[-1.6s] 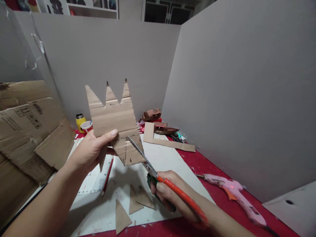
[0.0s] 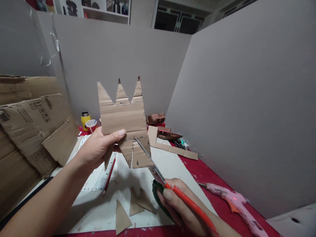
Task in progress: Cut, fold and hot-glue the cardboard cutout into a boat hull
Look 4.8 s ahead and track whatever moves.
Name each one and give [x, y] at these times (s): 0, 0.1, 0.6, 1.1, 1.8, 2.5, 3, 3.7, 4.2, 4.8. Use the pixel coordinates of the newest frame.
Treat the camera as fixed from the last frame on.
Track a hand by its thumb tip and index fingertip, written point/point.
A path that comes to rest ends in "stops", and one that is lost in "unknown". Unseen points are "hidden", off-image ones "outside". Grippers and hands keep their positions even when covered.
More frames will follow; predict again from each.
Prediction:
spiked cardboard cutout: [123, 121] [123, 121] [122, 119] [122, 118] [123, 120] [122, 121] [124, 121] [127, 124] [127, 124] [130, 131]
scissors with orange and green handles: [162, 180] [162, 181] [163, 182] [164, 182] [163, 181] [165, 186] [166, 182] [170, 189] [176, 197] [180, 200]
left hand: [128, 132]/[128, 122] [128, 133]/[128, 121] [128, 132]/[127, 122] [127, 132]/[121, 133] [128, 133]/[125, 130] [124, 135]/[118, 132] [126, 133]/[127, 122] [128, 138]/[132, 127] [126, 140]/[130, 134] [128, 147]/[130, 138]
right hand: [162, 190]/[170, 208] [162, 191]/[171, 209] [168, 191]/[168, 210] [166, 190]/[171, 210] [167, 192]/[172, 209] [168, 203]/[177, 219] [172, 192]/[177, 213] [175, 201]/[190, 227] [183, 204]/[181, 230] unknown

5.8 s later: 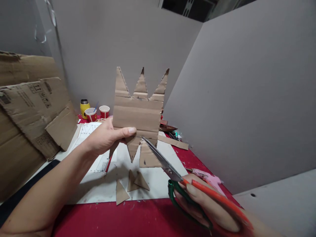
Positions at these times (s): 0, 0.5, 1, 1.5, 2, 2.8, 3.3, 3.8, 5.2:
spiked cardboard cutout: [137, 117] [138, 116] [113, 94] [113, 94] [117, 96] [119, 102] [113, 99] [125, 108] [129, 116]
scissors with orange and green handles: [179, 179] [180, 181] [157, 163] [151, 158] [146, 170] [145, 172] [152, 167] [161, 162] [160, 166]
left hand: [138, 131]/[132, 130] [137, 130]/[134, 123] [119, 109]/[112, 112] [118, 109]/[112, 112] [121, 111]/[117, 112] [123, 115]/[119, 112] [119, 111]/[115, 110] [128, 119]/[123, 120] [133, 125]/[131, 119]
right hand: [184, 185]/[199, 214] [194, 190]/[187, 211] [163, 172]/[167, 172] [155, 169]/[153, 160] [157, 226]/[145, 202] [164, 190]/[157, 181] unknown

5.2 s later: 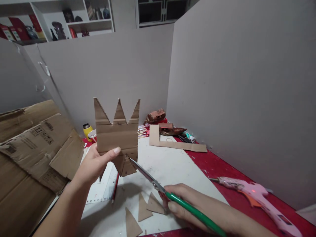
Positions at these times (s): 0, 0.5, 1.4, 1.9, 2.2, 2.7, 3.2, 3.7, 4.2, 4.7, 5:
spiked cardboard cutout: [118, 138] [120, 141] [123, 137] [124, 138] [125, 138] [126, 140] [125, 140] [99, 130] [113, 136] [114, 137] [121, 141]
scissors with orange and green handles: [162, 190] [160, 190] [167, 190] [166, 190] [168, 192] [167, 194] [167, 195] [173, 191] [164, 194] stops
left hand: [121, 148]/[122, 140] [123, 151]/[123, 144] [127, 149]/[126, 137] [128, 150]/[130, 144] [129, 151]/[131, 144] [128, 152]/[129, 147] [127, 153]/[129, 147] [108, 140]/[106, 138] [121, 147]/[118, 140] [124, 149]/[123, 149] [128, 150]/[122, 140]
right hand: [167, 204]/[177, 212] [164, 203]/[175, 211] [170, 200]/[170, 214] [170, 200]/[165, 212] [172, 202]/[172, 217] [167, 205]/[175, 224] [167, 207]/[174, 225] [172, 208]/[173, 210] [166, 204]/[171, 219] [161, 203]/[170, 219] [160, 202]/[169, 212]

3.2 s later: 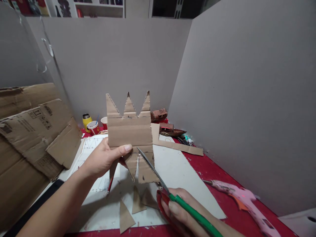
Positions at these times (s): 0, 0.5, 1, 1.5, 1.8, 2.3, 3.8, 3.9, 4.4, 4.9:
spiked cardboard cutout: [130, 133] [103, 120] [117, 127] [119, 129] [125, 134] [130, 128] [116, 182] [116, 182] [119, 182] [114, 176]
scissors with orange and green handles: [167, 191] [173, 188] [163, 190] [162, 189] [162, 188] [175, 174] [172, 203] [173, 203] [176, 202] [161, 192]
triangular cardboard scrap: hidden hidden hidden hidden hidden hidden hidden hidden [150, 174] [144, 161]
left hand: [131, 146]/[132, 141] [112, 131]/[109, 129] [125, 140]/[121, 133] [128, 142]/[126, 142] [132, 143]/[125, 133] [154, 176]/[150, 193] [131, 164]/[119, 168] [131, 163]/[118, 167] [133, 162]/[120, 166] [124, 153]/[113, 159]
right hand: [167, 202]/[169, 220] [172, 204]/[169, 205] [167, 200]/[168, 214] [162, 198]/[166, 214] [159, 197]/[165, 207] [168, 185]/[182, 191] [174, 218]/[180, 222] [174, 220]/[181, 223] [174, 222]/[190, 219] [168, 201]/[171, 197]

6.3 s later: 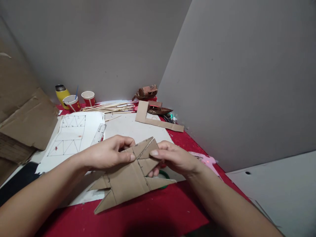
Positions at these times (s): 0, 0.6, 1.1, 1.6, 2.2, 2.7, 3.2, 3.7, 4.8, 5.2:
spiked cardboard cutout: [126, 178] [132, 187] [134, 194] [133, 196] [126, 186] [127, 174] [119, 142] [106, 145] [134, 109] [112, 113]
scissors with orange and green handles: [159, 174] [159, 174] [159, 174] [159, 174] [159, 174] [159, 174] [138, 161] [149, 160] [211, 117] [175, 130]
triangular cardboard scrap: [150, 151] [151, 154] [150, 156] [151, 158] [155, 150] [143, 161] [130, 172] stops
left hand: [141, 157]/[138, 159] [148, 164]/[138, 162] [153, 166]/[140, 166] [153, 168]/[143, 168] [139, 154]/[140, 157] [133, 141]/[131, 147] [119, 116]/[118, 121] [112, 119]/[121, 119] [108, 114]/[102, 114] [128, 125]/[123, 114]
right hand: [149, 153]/[147, 165] [154, 155]/[153, 164] [152, 162]/[147, 165] [153, 164]/[147, 170] [157, 147]/[159, 152] [135, 173]/[129, 172] [154, 175]/[148, 168] [159, 168]/[161, 167] [171, 118]/[175, 122] [154, 134]/[159, 135]

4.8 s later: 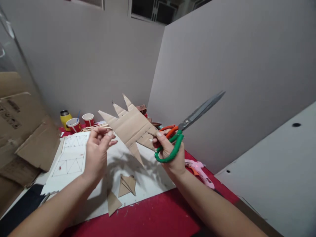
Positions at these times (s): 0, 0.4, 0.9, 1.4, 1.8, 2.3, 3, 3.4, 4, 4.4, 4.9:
spiked cardboard cutout: [130, 126] [114, 130] [100, 120] [107, 125] [111, 127] [112, 127] [112, 126] [112, 127] [114, 129] stops
scissors with orange and green handles: [181, 128] [161, 140] [148, 163] [149, 163] [150, 163] [151, 164] [151, 165] [151, 164] [151, 164] [153, 166] [152, 167]
left hand: [112, 131]/[107, 132] [127, 138]/[122, 131] [113, 129]/[107, 122] [118, 135]/[107, 122] [121, 138]/[111, 124] [122, 137]/[111, 123] [123, 136]/[116, 121] [122, 138]/[116, 125] [125, 140]/[120, 132] stops
right hand: [157, 131]/[161, 134] [147, 144]/[151, 145] [144, 175]/[151, 173] [146, 174]/[151, 176] [146, 173]/[152, 176] [147, 175]/[154, 177] [150, 177]/[158, 179] [150, 175]/[153, 178] [149, 173]/[155, 178] [149, 174]/[157, 179] [151, 175]/[157, 182]

